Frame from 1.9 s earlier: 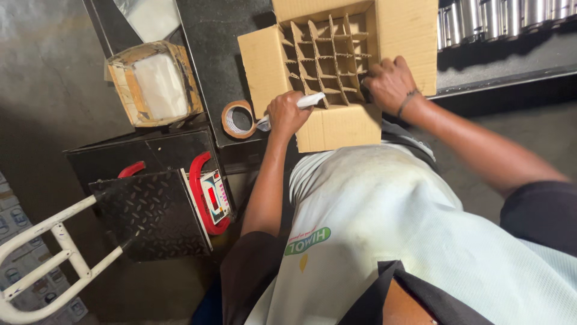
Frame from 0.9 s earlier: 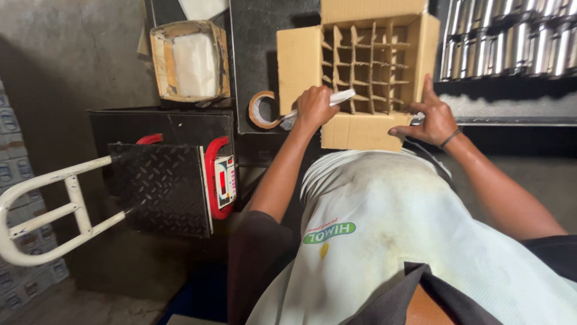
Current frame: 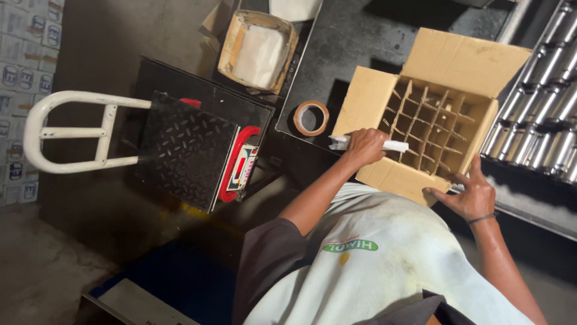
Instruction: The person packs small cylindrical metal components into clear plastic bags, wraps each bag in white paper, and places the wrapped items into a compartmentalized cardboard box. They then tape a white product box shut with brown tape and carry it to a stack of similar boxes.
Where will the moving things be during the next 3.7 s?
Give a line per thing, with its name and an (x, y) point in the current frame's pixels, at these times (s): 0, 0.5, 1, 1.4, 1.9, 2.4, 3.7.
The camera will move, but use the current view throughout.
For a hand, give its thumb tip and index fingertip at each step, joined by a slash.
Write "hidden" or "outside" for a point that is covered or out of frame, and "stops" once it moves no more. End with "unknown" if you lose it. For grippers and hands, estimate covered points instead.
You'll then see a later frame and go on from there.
cardboard box with dividers: (429, 128) (432, 126) (421, 128) (419, 129) (417, 118) stops
white stack of plastic bags: (370, 144) (377, 142) (366, 138) (372, 125) (393, 162) (404, 153) (462, 169)
clear plastic bag: hidden hidden hidden hidden hidden (457, 159) (445, 155)
left hand: (385, 149)/(384, 144) (393, 142)/(393, 139) (392, 139)/(379, 133) (389, 137)/(379, 134) (399, 144)/(407, 138) (423, 143)/(428, 139) (466, 170)/(467, 168)
right hand: (427, 192)/(448, 175) (440, 187)/(459, 170) (424, 192)/(445, 178) (419, 190)/(443, 176) (417, 160)/(425, 156) (465, 152)/(458, 156) (479, 174)/(478, 162)

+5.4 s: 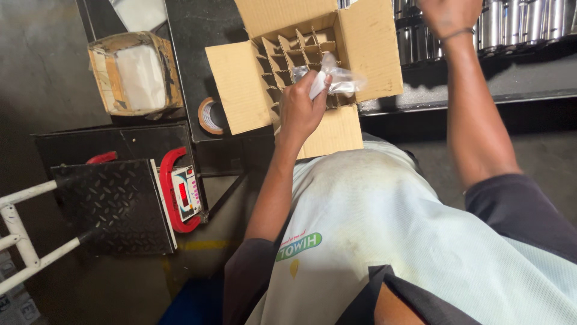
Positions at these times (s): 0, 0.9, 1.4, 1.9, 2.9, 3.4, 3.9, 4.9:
cardboard box with dividers: (302, 69) (302, 69) (302, 69) (309, 63) (320, 55) stops
white stack of plastic bags: (316, 87) (285, 134) (272, 130) (269, 115) (317, 101) (316, 84) (330, 86) (297, 106)
clear plastic bag: (343, 79) (341, 108) (333, 64) stops
shiny metal cylinder: hidden (367, 112) (332, 64) stops
clear plastic bag: hidden hidden hidden hidden (354, 81) (341, 85) (355, 70) (307, 96)
shiny metal cylinder: hidden hidden hidden hidden hidden hidden (380, 92) (307, 96)
left hand: (329, 79)/(319, 85) (287, 107)/(293, 112) (302, 108)/(290, 110) (289, 100)/(285, 102) (329, 87)/(331, 79) (332, 83)/(326, 85) (348, 87)/(346, 82) (300, 93)/(304, 83)

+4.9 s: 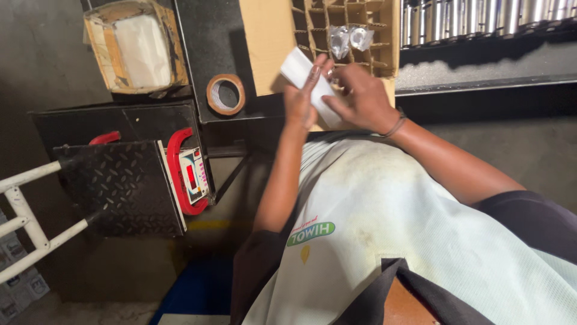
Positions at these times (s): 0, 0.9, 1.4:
white stack of plastic bags: (311, 86) (350, 78) (330, 60)
clear plastic bag: hidden (367, 106) (358, 61)
left hand: (315, 71)/(318, 60) (359, 69)/(355, 65) (344, 54)/(336, 59)
right hand: (338, 87)/(344, 73) (371, 82)/(366, 60) unknown

